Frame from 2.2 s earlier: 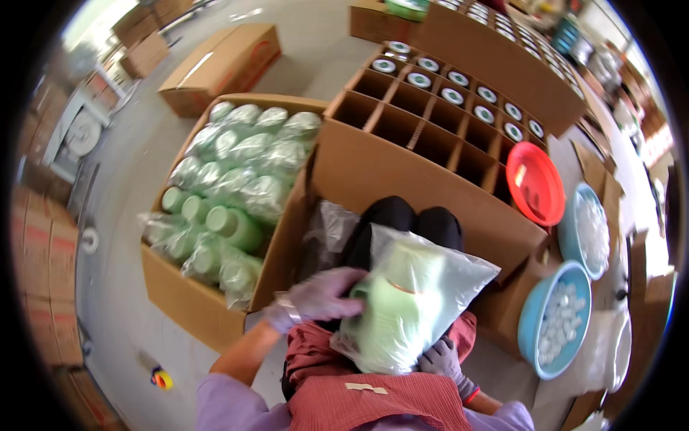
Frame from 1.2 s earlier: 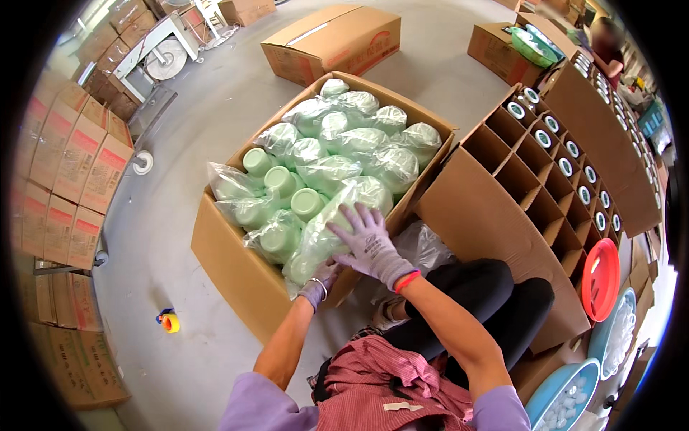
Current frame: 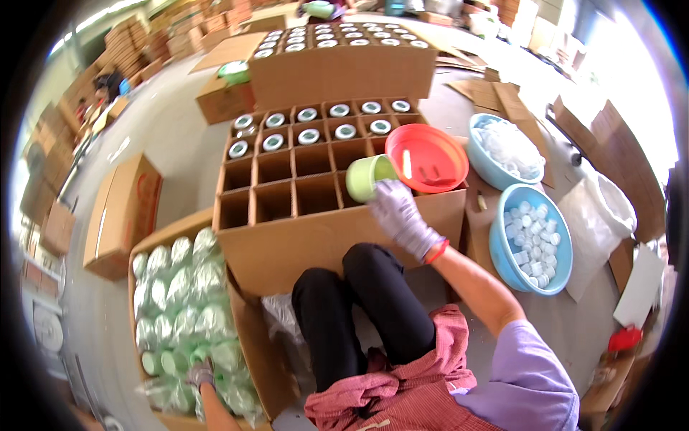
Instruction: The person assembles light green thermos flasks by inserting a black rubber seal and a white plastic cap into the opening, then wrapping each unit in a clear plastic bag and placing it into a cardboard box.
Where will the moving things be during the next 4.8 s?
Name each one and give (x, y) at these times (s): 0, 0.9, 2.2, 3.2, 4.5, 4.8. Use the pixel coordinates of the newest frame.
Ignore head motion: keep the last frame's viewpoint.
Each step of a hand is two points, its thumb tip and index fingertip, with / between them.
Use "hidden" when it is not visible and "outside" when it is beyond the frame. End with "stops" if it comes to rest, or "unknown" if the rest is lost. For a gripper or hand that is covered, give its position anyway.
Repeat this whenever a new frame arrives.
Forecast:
light green thermos body: (205, 375) (275, 310) (266, 248) (306, 247) (308, 255) (335, 247)
light green cup lid: (369, 178) (452, 156) stops
small knife with pale handle: (407, 164) (384, 171) (365, 311) (384, 368) (406, 175) (433, 163)
left hand: (209, 351)/(199, 357) (243, 346)/(185, 293) (347, 301)/(341, 302) (362, 294)/(308, 282) (339, 288)/(271, 262) (283, 327)/(282, 300)
right hand: (373, 205)/(377, 199) (396, 184)/(391, 186) (381, 322)/(376, 324) (351, 318)/(346, 337) (409, 183)/(414, 182) (391, 184)/(379, 173)

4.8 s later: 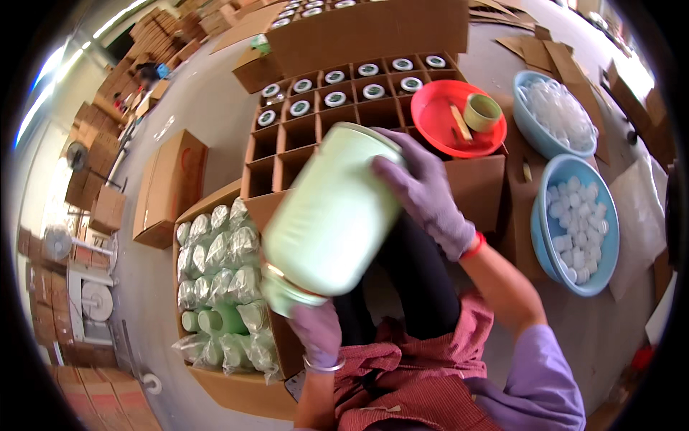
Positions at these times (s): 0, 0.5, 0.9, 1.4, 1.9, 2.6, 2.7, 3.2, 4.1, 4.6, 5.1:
light green thermos body: (332, 215) (373, 327) (373, 323) (373, 323) (371, 317) (375, 317) (375, 317) (375, 317) (313, 347) (302, 312) (377, 319)
round green base with black centre: (369, 138) (359, 296) (359, 294) (300, 224) (370, 139) (368, 134) (368, 134) (368, 134) (368, 134) (368, 134) (376, 136)
silver glass flask liner: (411, 84) (411, 84) (411, 84) (411, 84) (411, 84) (387, 47) (353, 51) (313, 226) (325, 333) (343, 319) (365, 301)
left hand: (280, 294)/(286, 267) (298, 295)/(313, 281) (308, 320)/(315, 284) (274, 250)/(302, 228) (370, 271)/(373, 236) (355, 239)/(353, 210) (326, 208)/(322, 182) (275, 212)/(305, 193) (316, 352)/(307, 333) (279, 315)/(275, 293) (366, 286)/(360, 270)
right hand: (385, 148)/(378, 135) (402, 289)/(394, 275) (410, 285)/(402, 250) (333, 249)/(299, 235) (365, 132)/(371, 114) (396, 41)/(397, 20) (376, 48)/(375, 18) (368, 305)/(338, 234) (338, 383)/(301, 317) (374, 354)/(360, 308) (370, 142)/(353, 132)

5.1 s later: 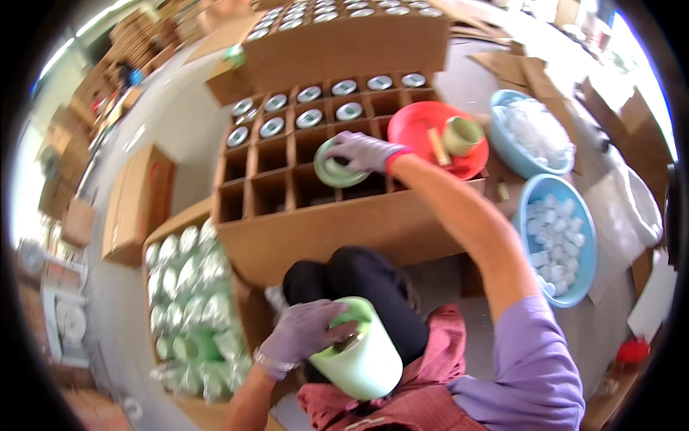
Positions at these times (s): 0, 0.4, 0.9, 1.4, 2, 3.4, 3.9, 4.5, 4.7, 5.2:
light green thermos body: (357, 350) (349, 356) (349, 356) (359, 359) (384, 357) (358, 299) (322, 305) (297, 328) stops
round green base with black centre: (341, 163) (283, 248) (255, 286) (337, 322) (397, 322) (426, 280) (379, 287) (316, 303) stops
red tightening key: (434, 166) (434, 166) (434, 166) (434, 166) (434, 166) (434, 166) (434, 166) (434, 166) (430, 169) (411, 229)
left hand: (344, 321)/(335, 305) (303, 291)/(285, 247) (282, 309)/(258, 272) (344, 348)/(339, 319) (336, 325)/(336, 306) (335, 323)/(339, 298) (279, 323)/(280, 307) (234, 324)/(237, 318) (235, 319)/(236, 314) (257, 309)/(269, 310)
right hand: (335, 170)/(317, 159) (286, 239)/(272, 228) (276, 293)/(260, 258) (340, 283)/(326, 277) (390, 345)/(371, 301) (403, 245)/(382, 239) (373, 263)/(346, 233) (428, 170)/(431, 169) (432, 169)/(433, 163) (400, 227)/(385, 229)

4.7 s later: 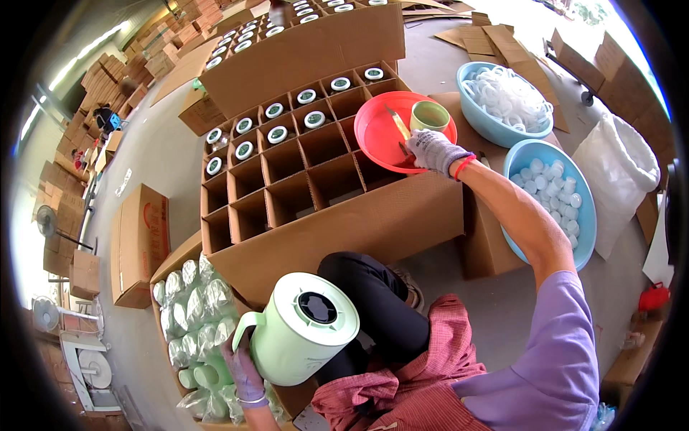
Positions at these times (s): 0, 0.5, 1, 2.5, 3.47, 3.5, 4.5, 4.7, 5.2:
light green thermos body: (301, 332) (301, 336) (335, 342) (284, 317) (265, 288) (266, 288) (254, 319) (239, 323) (249, 313)
light green cup lid: (430, 119) (430, 119) (430, 119) (430, 119) (424, 122) (424, 121) (331, 299) (290, 327) (289, 315)
round green base with black centre: (317, 308) (314, 311) (356, 307) hidden hidden hidden hidden hidden hidden
red tightening key: (410, 158) (372, 237) (350, 300) (399, 157) stops
white plastic stopper: hidden hidden hidden (407, 286) (330, 251) (331, 251) hidden hidden hidden
left hand: (240, 334)/(241, 329) (257, 322)/(270, 321) (285, 348)/(287, 336) (286, 361)/(292, 349) (273, 335)/(283, 321) (273, 335)/(282, 320) (278, 354)/(283, 341) (260, 358)/(267, 347) (299, 343)/(291, 331)
right hand: (413, 158)/(414, 152) (370, 226)/(357, 231) (351, 317)/(348, 296) (423, 286)/(411, 249) (433, 136)/(432, 122) (430, 136)/(428, 124) (352, 315)/(340, 269) (331, 340)/(304, 312) (327, 303)/(293, 292)

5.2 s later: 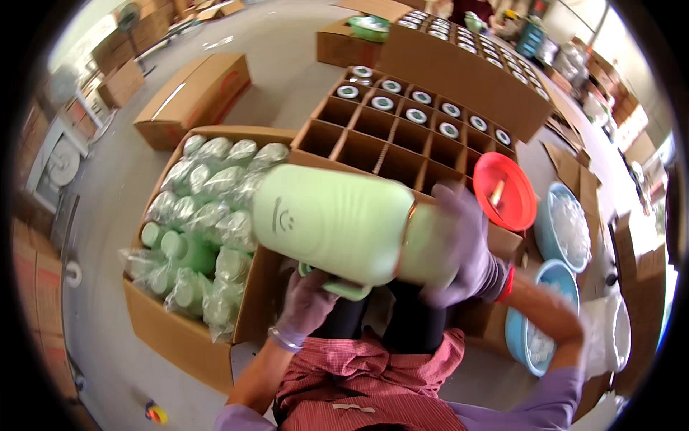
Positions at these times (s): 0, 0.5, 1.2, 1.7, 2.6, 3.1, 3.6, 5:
light green thermos body: (334, 224) (378, 335) (380, 344) (380, 344) (380, 344) (367, 351) (187, 269) (214, 263)
light green cup lid: (431, 245) (392, 280) (393, 290) (393, 290) (393, 290) (364, 301) (147, 289) hidden
clear plastic bag: hidden (299, 255) (262, 150) (333, 156) (401, 290) (368, 319) (188, 275) (214, 263)
light green thermos body: (195, 254) (195, 254) (195, 254) (195, 254) (195, 254) (195, 254) hidden (161, 223)
light green cup lid: (173, 245) (173, 245) (173, 245) (173, 245) (173, 245) (173, 245) (173, 245) (137, 222)
left hand: (337, 282)/(338, 267) (313, 324)/(322, 304) (210, 96)/(225, 88) (354, 204)/(327, 174) (331, 330)/(332, 312) (331, 349)/(330, 331) (203, 303)/(205, 299) (152, 226)/(123, 208)
right hand: (439, 260)/(427, 233) (397, 281)/(381, 252) (343, 235)/(334, 169) (351, 186)/(357, 172) (420, 344)/(431, 330) (411, 392)/(407, 384) (254, 272)/(242, 262) (334, 262)/(326, 246)

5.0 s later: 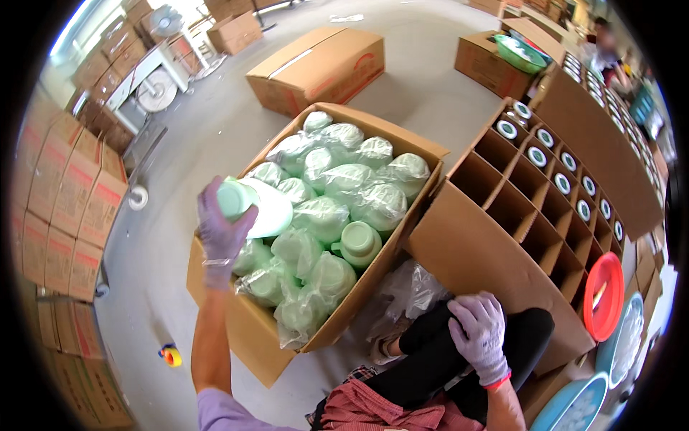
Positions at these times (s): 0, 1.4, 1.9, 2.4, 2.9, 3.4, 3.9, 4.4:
small knife with pale handle: (599, 294) hidden (589, 291) (629, 271) (549, 375) (519, 365) (486, 376) (463, 404)
light green thermos body: (264, 208) (501, 428) outside (577, 365) (557, 361) (549, 344) (540, 340) (542, 344)
light green cup lid: (234, 199) (610, 305) stops
left hand: (253, 210)/(219, 178) (497, 384)/(501, 342) (470, 418)/(496, 378) (500, 389)/(543, 331) (495, 376)/(541, 344) (493, 366)/(538, 349) (494, 360)/(517, 343) (494, 360)/(514, 344)
right hand: (453, 322)/(454, 305) (608, 301)/(619, 295) (597, 276)/(599, 272) (627, 266)/(627, 264) (538, 398)/(563, 368) (523, 387)/(532, 372) (494, 392)/(490, 392) (485, 395)/(461, 395)

